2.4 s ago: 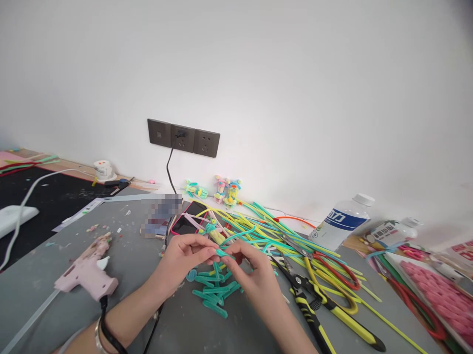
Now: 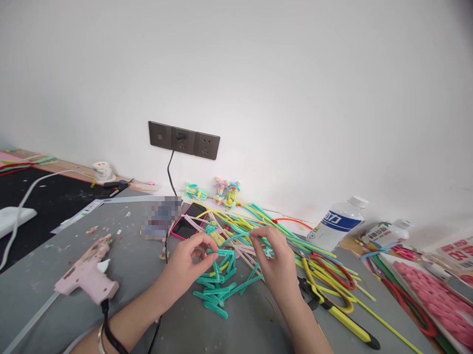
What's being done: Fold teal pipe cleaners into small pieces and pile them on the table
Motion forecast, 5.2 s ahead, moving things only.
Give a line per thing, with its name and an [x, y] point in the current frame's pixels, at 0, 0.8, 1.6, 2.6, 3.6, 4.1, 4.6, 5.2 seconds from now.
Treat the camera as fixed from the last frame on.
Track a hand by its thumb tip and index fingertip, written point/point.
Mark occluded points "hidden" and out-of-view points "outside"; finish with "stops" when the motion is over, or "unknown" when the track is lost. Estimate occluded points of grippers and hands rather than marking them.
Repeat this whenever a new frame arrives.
teal pipe cleaner: hidden hidden hidden [257, 242] [250, 248] [249, 247] [249, 249] [250, 251]
right hand: [254, 238]/[249, 241] [238, 249]/[232, 257] [237, 249]/[236, 260] [254, 238]/[254, 245] [238, 248]/[239, 251] [240, 244]/[240, 250] [241, 245]/[242, 252] [238, 249]/[242, 256]

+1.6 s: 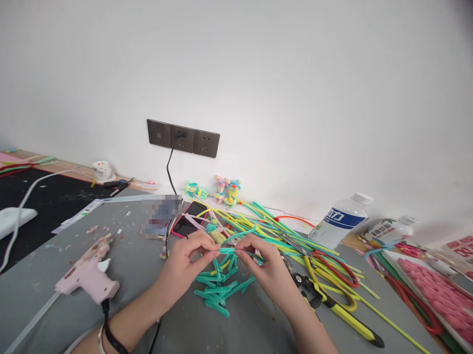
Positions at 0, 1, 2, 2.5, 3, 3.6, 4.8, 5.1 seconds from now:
teal pipe cleaner: hidden [258, 240] [250, 246] [250, 246] [250, 247] [250, 250] [254, 249] [254, 249]
right hand: [237, 248]/[237, 258] [255, 236]/[255, 244] [238, 247]/[240, 250] [240, 243]/[241, 249] [242, 243]/[243, 250] [238, 247]/[242, 254] [239, 247]/[241, 250] [239, 247]/[239, 251]

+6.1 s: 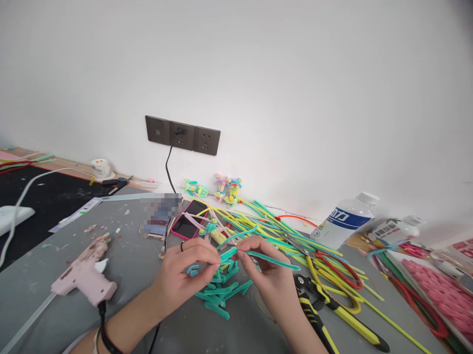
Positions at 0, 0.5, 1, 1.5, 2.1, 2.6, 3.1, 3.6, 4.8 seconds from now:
teal pipe cleaner: [259, 255] [254, 271] [258, 268] [258, 253] [244, 265] [242, 266] [236, 271] [226, 270] [237, 252]
left hand: [213, 261]/[220, 269] [215, 265]/[223, 281] [213, 269]/[222, 282] [218, 264]/[219, 269] [230, 266]/[220, 274] [229, 267]/[217, 276] [222, 253]/[215, 266] [217, 243]/[209, 259] [218, 253]/[214, 256]
right hand: [239, 251]/[239, 255] [242, 255]/[243, 264] [243, 255]/[242, 261] [250, 246]/[247, 252] [231, 262]/[227, 270] [229, 266]/[229, 273] [229, 268]/[230, 280] [222, 267]/[216, 269] [240, 250]/[236, 251]

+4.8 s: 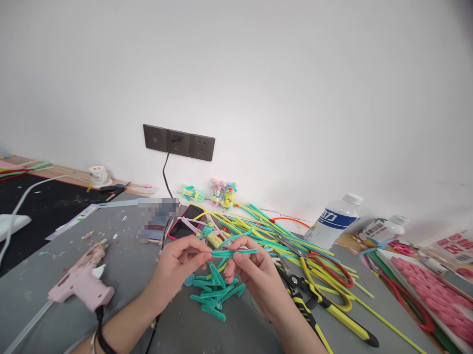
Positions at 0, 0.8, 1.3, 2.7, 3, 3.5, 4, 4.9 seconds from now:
teal pipe cleaner: [232, 254] [222, 290] [221, 286] [216, 276] [215, 273] [214, 270] [212, 267] [221, 255]
left hand: [214, 255]/[210, 258] [223, 292]/[225, 296] [223, 286]/[221, 293] [217, 256]/[203, 267] [216, 251]/[204, 264] [213, 250]/[201, 264] [213, 245]/[201, 259] [217, 252]/[212, 253]
right hand: [234, 251]/[231, 253] [221, 281]/[221, 288] [222, 266]/[222, 283] [223, 268]/[217, 273] [223, 268]/[218, 275] [221, 271]/[213, 276] [220, 272]/[211, 271] [227, 257]/[223, 260]

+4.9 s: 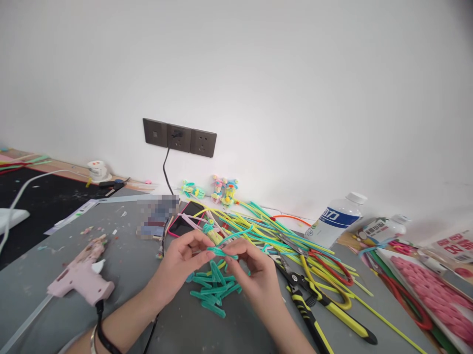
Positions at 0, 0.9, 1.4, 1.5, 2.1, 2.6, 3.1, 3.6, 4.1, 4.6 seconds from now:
folded teal pipe cleaner piece: hidden hidden hidden hidden hidden [231, 254] [227, 242] [225, 254] [224, 256] [222, 257]
left hand: [217, 250]/[212, 251] [219, 255]/[216, 260] [219, 257]/[215, 261] [216, 252]/[213, 258] [213, 249]/[213, 252] [214, 251]/[214, 254] [218, 258]/[224, 250] [213, 251]/[215, 255] [215, 252]/[217, 254] [213, 252]/[215, 258]
right hand: [227, 255]/[223, 257] [225, 258]/[227, 261] [224, 255]/[222, 261] [224, 255]/[221, 260] [223, 273]/[216, 269] [229, 250]/[225, 242] [230, 248]/[230, 249] [227, 249]/[227, 251] [227, 249]/[231, 252] [222, 252]/[223, 261]

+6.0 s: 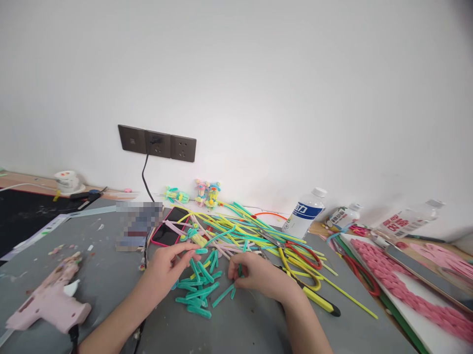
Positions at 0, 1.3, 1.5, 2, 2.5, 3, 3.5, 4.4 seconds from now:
teal pipe cleaner: [200, 252] [197, 258] [202, 263] [204, 272] [202, 268] [202, 271] [198, 264] [195, 259]
teal pipe cleaner: [225, 292] [233, 251] [227, 249] [224, 252] [225, 249] [248, 244] [235, 240] [239, 252]
left hand: [194, 252]/[202, 252] [198, 261]/[206, 256] [198, 265]/[210, 253] [200, 271]/[211, 278] [196, 258]/[201, 262] [197, 275]/[205, 273] [201, 267]/[204, 265] [199, 260]/[206, 260]
right hand: [241, 286]/[231, 284] [231, 235]/[238, 242] [227, 238]/[232, 241] [222, 241]/[229, 243] [223, 243]/[223, 243] [224, 241]/[231, 240] [225, 242]/[228, 240] [231, 233]/[220, 230]

